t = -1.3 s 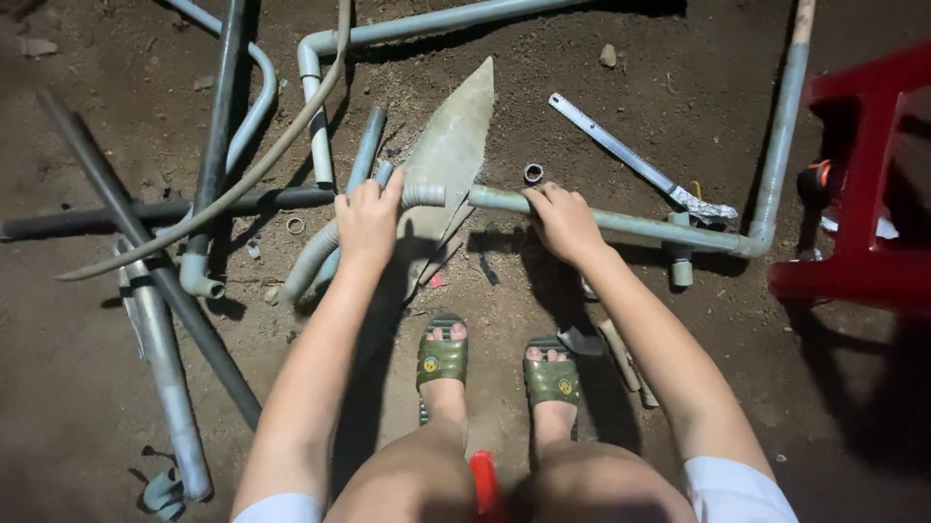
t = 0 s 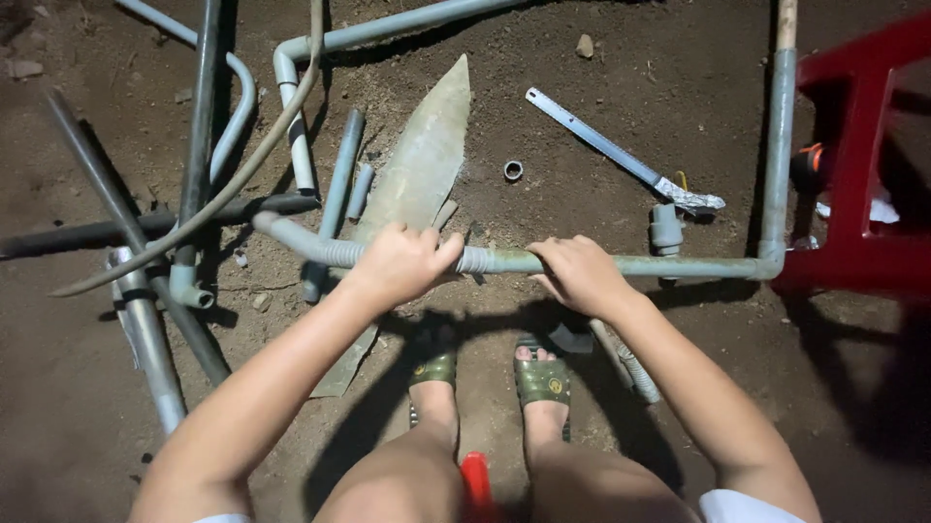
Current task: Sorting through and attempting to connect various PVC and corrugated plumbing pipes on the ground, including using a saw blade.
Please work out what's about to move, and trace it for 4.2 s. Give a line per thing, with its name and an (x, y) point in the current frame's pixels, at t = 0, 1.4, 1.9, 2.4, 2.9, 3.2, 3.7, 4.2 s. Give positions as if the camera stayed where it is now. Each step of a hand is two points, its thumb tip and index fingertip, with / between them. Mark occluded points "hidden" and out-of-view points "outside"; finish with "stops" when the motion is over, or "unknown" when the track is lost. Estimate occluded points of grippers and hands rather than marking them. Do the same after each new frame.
gray corrugated hose with bent end: (364, 256) (382, 253) (379, 255) (353, 266) (379, 260) (368, 249) (346, 225) (383, 257)
L-shaped blue-gray PVC pipe with tan extension: (745, 269) (764, 271) (771, 274) (768, 274) (753, 275) (748, 276) (736, 280) (719, 264)
left hand: (444, 253)/(456, 236) (460, 247)/(458, 243) (454, 261)/(458, 243) (458, 278)/(452, 255) (456, 233)/(454, 235) (453, 226)/(453, 229) (461, 217)/(464, 233) (468, 226)/(469, 232)
right hand: (539, 278)/(533, 248) (523, 276)/(536, 246) (517, 277)/(535, 244) (513, 273)/(532, 242) (523, 253)/(528, 240) (529, 264)/(522, 236) (530, 256)/(531, 231) (527, 254)/(527, 227)

